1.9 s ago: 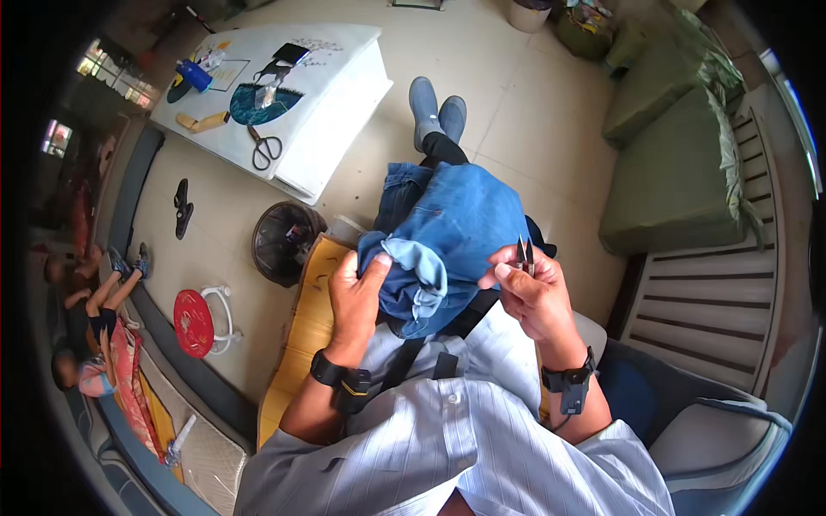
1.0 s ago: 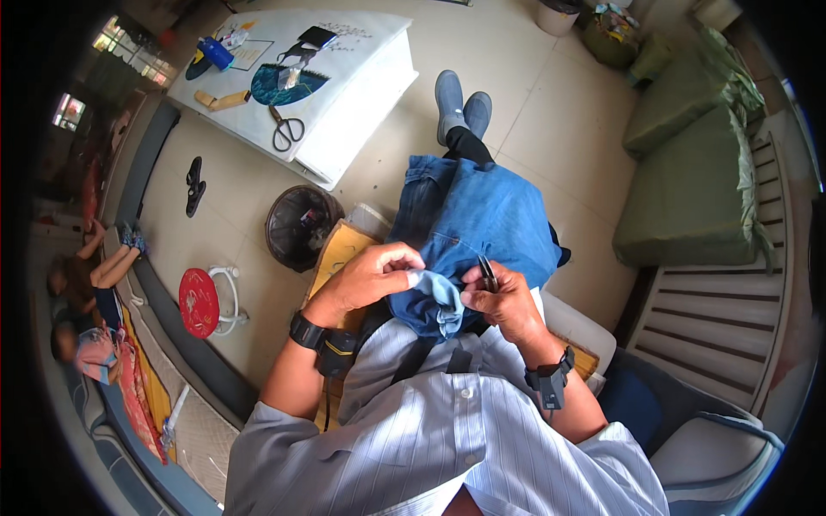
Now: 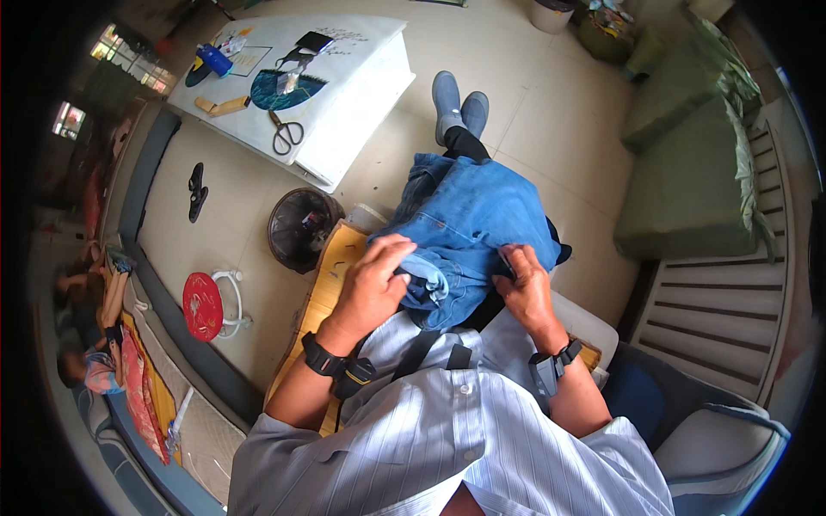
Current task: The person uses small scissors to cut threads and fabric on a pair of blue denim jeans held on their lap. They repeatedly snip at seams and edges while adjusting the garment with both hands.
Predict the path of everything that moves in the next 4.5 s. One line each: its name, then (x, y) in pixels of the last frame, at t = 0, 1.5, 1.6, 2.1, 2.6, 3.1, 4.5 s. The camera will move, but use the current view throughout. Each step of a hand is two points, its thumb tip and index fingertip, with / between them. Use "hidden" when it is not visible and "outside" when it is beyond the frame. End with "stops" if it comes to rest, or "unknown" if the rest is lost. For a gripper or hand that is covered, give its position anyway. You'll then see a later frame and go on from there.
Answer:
blue denim jeans: (467, 232) (486, 239) (487, 237) (473, 249) (475, 248) (474, 243) (464, 243)
small black thread snips: (507, 264) (596, 246) (576, 250) (511, 266) (532, 253) (529, 250) (514, 244)
left hand: (402, 276)/(411, 248) (439, 291)/(441, 269) (432, 285)/(431, 257) (378, 313)/(372, 306) (431, 313)/(423, 294) (420, 304)/(409, 299) (424, 262)/(428, 242)
right hand: (501, 276)/(503, 251) (581, 248)/(581, 252) (561, 254)/(559, 258) (492, 273)/(504, 273) (522, 262)/(531, 240) (519, 257)/(528, 243) (497, 246)/(492, 241)

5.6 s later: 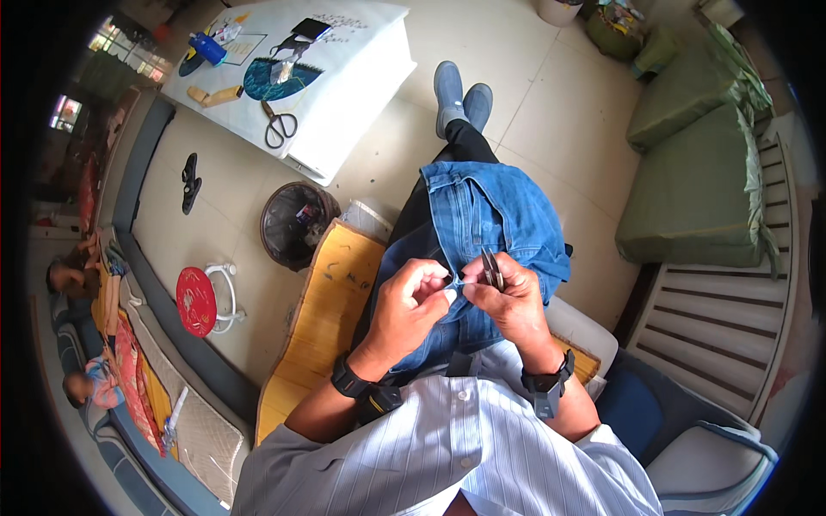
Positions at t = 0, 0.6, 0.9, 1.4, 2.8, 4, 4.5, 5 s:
small black thread snips: (492, 270) (492, 271) (493, 272) (495, 270) (567, 259) (565, 271) (566, 274) (546, 288)
left hand: (452, 296)/(442, 283) (436, 277)/(433, 280) (420, 268)/(419, 264) (426, 271)/(426, 279) (411, 269)/(407, 264) (424, 301)/(428, 293) (405, 247)/(407, 246) (392, 250)/(390, 250)
right hand: (468, 290)/(469, 276) (468, 291)/(469, 277) (468, 291)/(470, 277) (468, 293)/(471, 278) (543, 265)/(549, 259) (545, 277)/(550, 271) (547, 284)/(550, 279) (526, 304)/(531, 291)

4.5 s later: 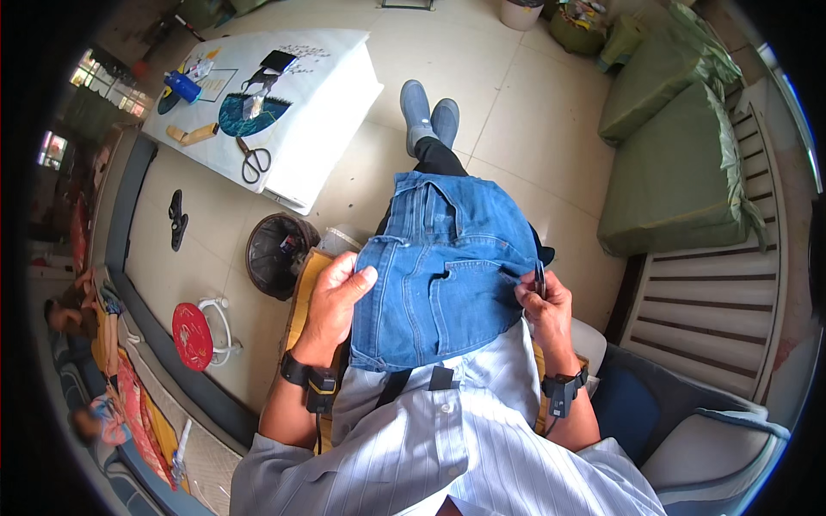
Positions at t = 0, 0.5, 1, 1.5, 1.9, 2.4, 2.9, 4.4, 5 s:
blue denim jeans: (445, 271) (441, 270) (438, 273) (434, 261) (435, 261) (438, 254) (467, 244) (499, 300) (494, 320)
small black thread snips: (539, 279) (521, 294) (516, 307) (520, 286) (536, 242) (554, 228) (605, 210) (610, 314) (633, 322)
left hand: (373, 270)/(376, 269) (363, 274)/(362, 274) (365, 336)/(375, 325) (350, 291)/(358, 280) (379, 360)/(388, 330) (358, 308)/(363, 263) (366, 250)/(378, 235) (412, 390)/(419, 378) (393, 418)/(405, 402)
right hand: (521, 291)/(524, 285) (503, 312)/(507, 299) (504, 328)/(503, 302) (506, 296)/(510, 287) (523, 257)/(526, 247) (540, 242)/(544, 234) (587, 225)/(594, 219) (602, 332)/(602, 324) (626, 338)/(631, 330)

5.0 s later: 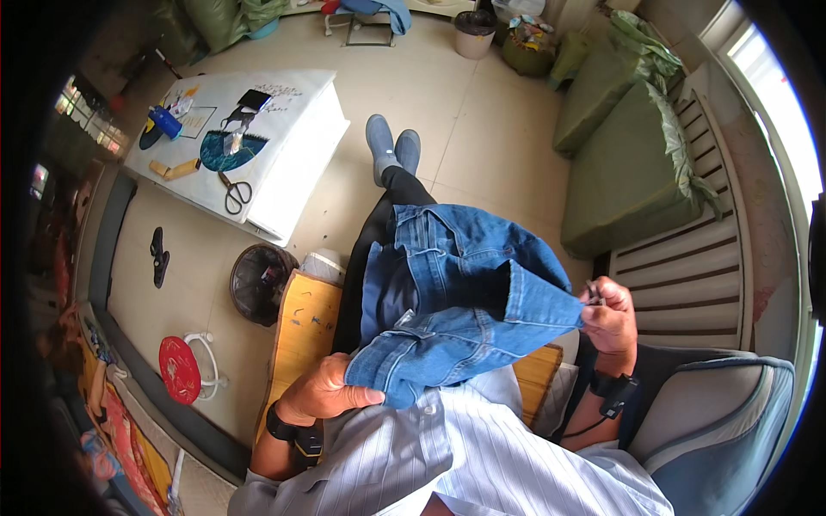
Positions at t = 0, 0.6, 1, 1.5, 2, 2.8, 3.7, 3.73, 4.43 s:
blue denim jeans: (462, 303) (420, 294) (407, 295) (408, 293) (409, 292) (428, 286) stops
small black thread snips: (592, 294) (528, 174) (468, 182) (491, 196) (505, 197) (485, 284) (477, 296) stops
left hand: (381, 401)/(391, 387) (328, 306)/(342, 289) (322, 310)/(330, 298) (323, 314)/(328, 299) (319, 309)/(325, 296) (389, 305)/(384, 280) (405, 280)/(415, 270) stops
right hand: (589, 309)/(592, 302) (517, 184)/(519, 185) (458, 190)/(457, 189) (480, 205)/(479, 201) (493, 204)/(491, 200) (469, 300)/(472, 290) (462, 314)/(467, 301) stops

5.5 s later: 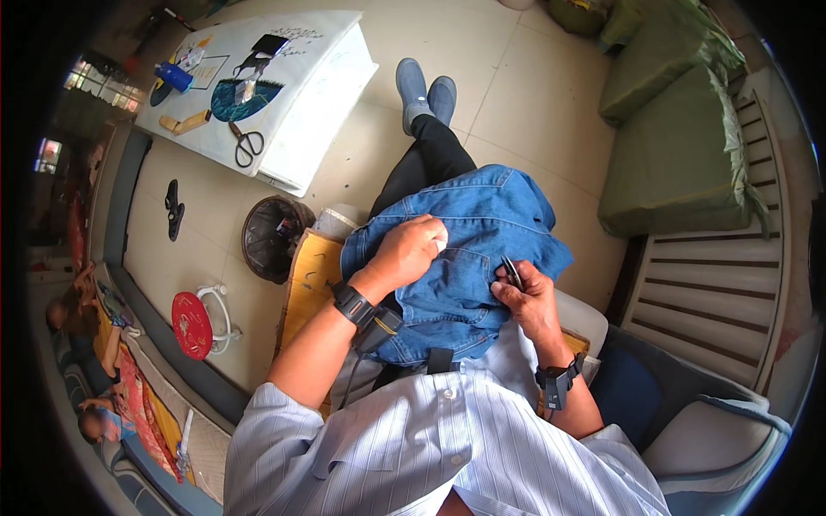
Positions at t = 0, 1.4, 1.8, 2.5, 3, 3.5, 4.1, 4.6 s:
blue denim jeans: (456, 261) (464, 253) (464, 252) (461, 256) (462, 256) (463, 260) (456, 287) (464, 277)
small black thread snips: (512, 273) (504, 275) (496, 271) (508, 271) (506, 272) (503, 274) (487, 301) (480, 313)
left hand: (440, 242)/(439, 241) (469, 256)/(473, 254) (475, 255)/(480, 249) (466, 277)/(465, 241) (470, 266)/(465, 257) (469, 265)/(468, 252) (449, 305)/(454, 297) (437, 303)/(449, 297)
right hand: (494, 286)/(500, 280) (503, 287)/(506, 275) (500, 287)/(507, 273) (511, 275)/(504, 272) (512, 278)/(504, 273) (509, 278)/(503, 273) (489, 316)/(487, 301) (481, 332)/(486, 311)

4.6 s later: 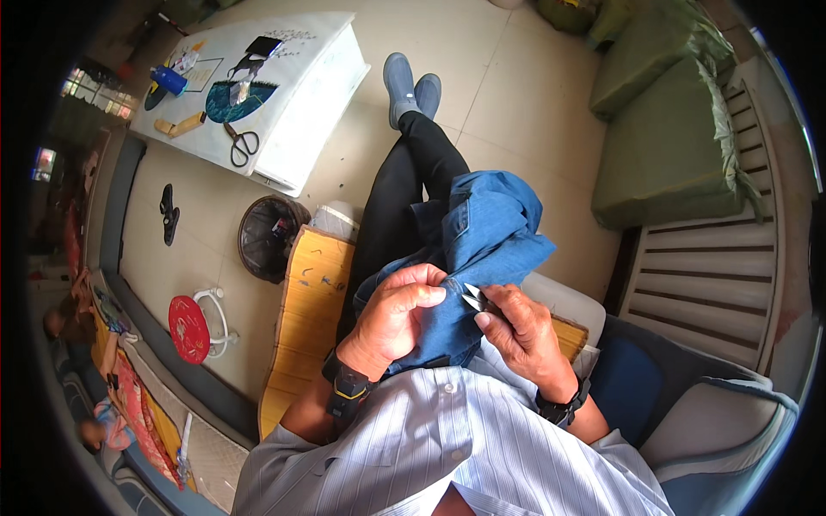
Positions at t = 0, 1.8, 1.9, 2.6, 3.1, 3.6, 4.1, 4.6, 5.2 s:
blue denim jeans: (461, 264) (461, 261) (461, 261) (462, 262) (462, 261) (462, 262) (463, 262) (447, 266) (440, 262)
small black thread snips: (478, 299) (474, 293) (474, 293) (482, 295) (476, 291) (474, 290) (501, 274) (525, 258) (479, 229)
left hand: (434, 291)/(447, 285) (444, 291)/(449, 281) (443, 291)/(449, 280) (442, 290)/(448, 281) (449, 294)/(453, 282) (450, 297)/(453, 283) (448, 295)/(452, 282) (419, 231)/(422, 221) (386, 228)/(380, 213)
right hand: (479, 318)/(483, 297) (477, 309)/(481, 291) (477, 309)/(480, 291) (482, 313)/(485, 294) (476, 310)/(480, 293) (474, 308)/(479, 291) (501, 291)/(496, 280) (508, 274)/(521, 259) (474, 246)/(481, 227)

